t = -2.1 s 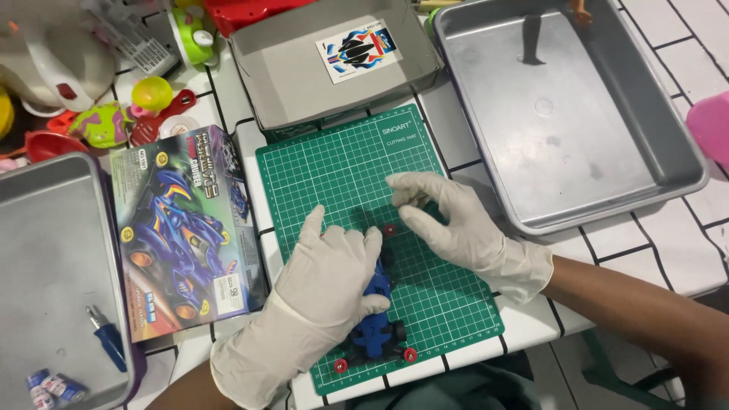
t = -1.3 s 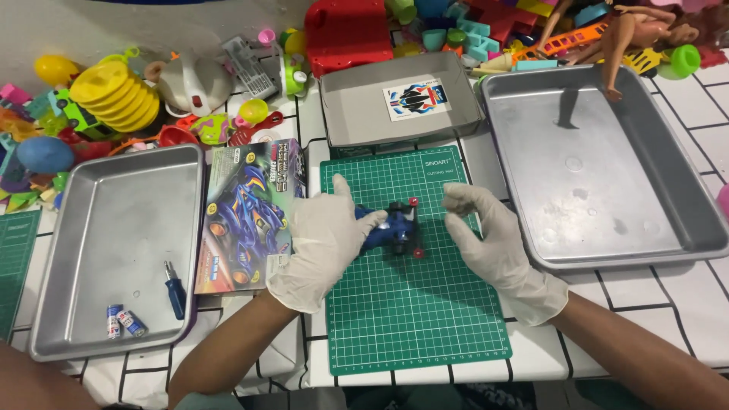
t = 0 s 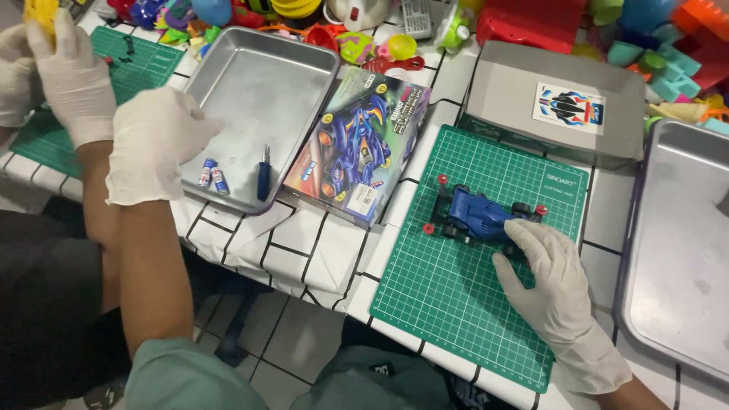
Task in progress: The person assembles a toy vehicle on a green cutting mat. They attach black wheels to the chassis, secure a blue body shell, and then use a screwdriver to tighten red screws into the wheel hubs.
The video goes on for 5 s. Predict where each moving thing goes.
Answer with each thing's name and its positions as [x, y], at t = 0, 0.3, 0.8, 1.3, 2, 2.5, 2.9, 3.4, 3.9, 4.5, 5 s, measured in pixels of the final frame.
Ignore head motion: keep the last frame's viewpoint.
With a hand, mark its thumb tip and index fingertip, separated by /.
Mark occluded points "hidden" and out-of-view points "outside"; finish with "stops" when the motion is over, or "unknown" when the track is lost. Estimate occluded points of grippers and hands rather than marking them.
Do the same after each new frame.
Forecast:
blue toy car with red rollers: [483, 215] [482, 217] [496, 219] [496, 219] [494, 215] [503, 205] [492, 207] stops
blue-handled screwdriver: [264, 174] [263, 171] [285, 126] [569, 253] [589, 254] [586, 254] [581, 257] [580, 260] [566, 264] [566, 277] [568, 283]
left hand: [217, 126]/[204, 136] [266, 178]/[241, 188] [281, 140]/[271, 128] [604, 268]/[601, 255] [525, 251]/[524, 219] [529, 226]/[533, 213] [521, 232]/[527, 214] [524, 238]/[529, 216] [519, 236]/[529, 220] [519, 233]/[531, 220] [523, 224]/[527, 217]
right hand: [498, 256]/[509, 224] [500, 255]/[512, 224] [546, 248]/[556, 224] [561, 244]/[577, 231] [570, 256]/[624, 220] [566, 261]/[628, 235] [561, 263]/[610, 231] [565, 263]/[611, 236] [547, 259]/[587, 237] [563, 276]/[583, 260] [561, 294]/[587, 265]

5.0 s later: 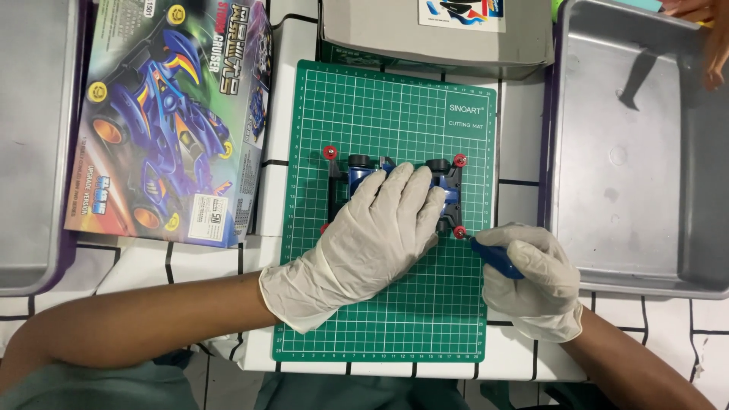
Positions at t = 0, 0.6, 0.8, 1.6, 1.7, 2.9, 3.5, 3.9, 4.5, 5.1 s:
blue toy car with red rollers: [393, 194] [382, 201] [377, 204] [385, 220] [384, 221] [387, 212] [392, 215] [384, 217] [386, 212] [410, 283]
blue-handled screwdriver: [494, 256] [498, 250] [536, 228] [529, 209] [532, 204] [518, 210] [513, 204] [519, 200] [542, 185] [476, 210]
left hand: [432, 199]/[435, 187] [415, 186]/[416, 202] [420, 193]/[421, 188] [429, 219]/[441, 209] [430, 224]/[441, 210] [437, 214]/[442, 207] [439, 246]/[446, 212] [441, 235]/[453, 212] [445, 309]/[465, 230] [442, 322]/[412, 304]
right hand: [488, 264]/[516, 245] [494, 240]/[531, 222] [528, 226]/[551, 208] [510, 209]/[546, 186] [516, 209]/[550, 181] [496, 217]/[525, 190] [514, 224]/[555, 187] [501, 204]/[555, 178] [534, 194]/[594, 151] [474, 217]/[487, 188]

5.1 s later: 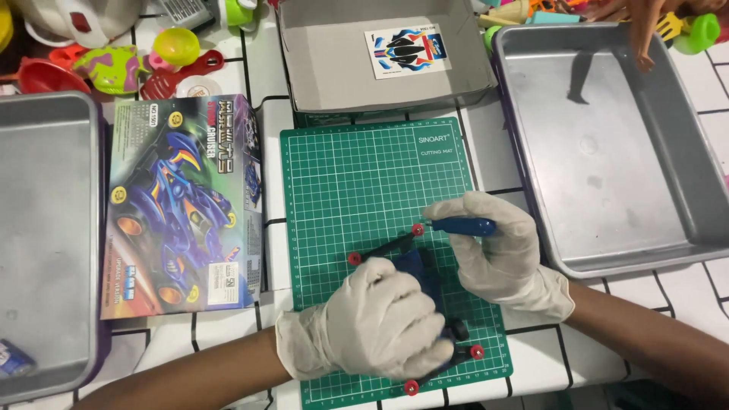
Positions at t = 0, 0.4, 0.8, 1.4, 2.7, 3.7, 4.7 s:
blue toy car with red rollers: [415, 305] [411, 297] [412, 292] [414, 294] [409, 285] [403, 284] [461, 117]
blue-handled screwdriver: [459, 227] [456, 211] [458, 213] [454, 208] [460, 218] outside [40, 354]
left hand: [450, 335]/[423, 326] [444, 292]/[410, 310] [456, 294]/[413, 307] [460, 302]/[415, 308] [452, 289]/[413, 294] outside [319, 135]/[311, 140]
right hand: [460, 233]/[463, 206] [458, 221]/[471, 185] [458, 215]/[470, 182] [444, 227]/[477, 179] [445, 215]/[448, 206] [413, 255]/[423, 190] [469, 176]/[464, 57]

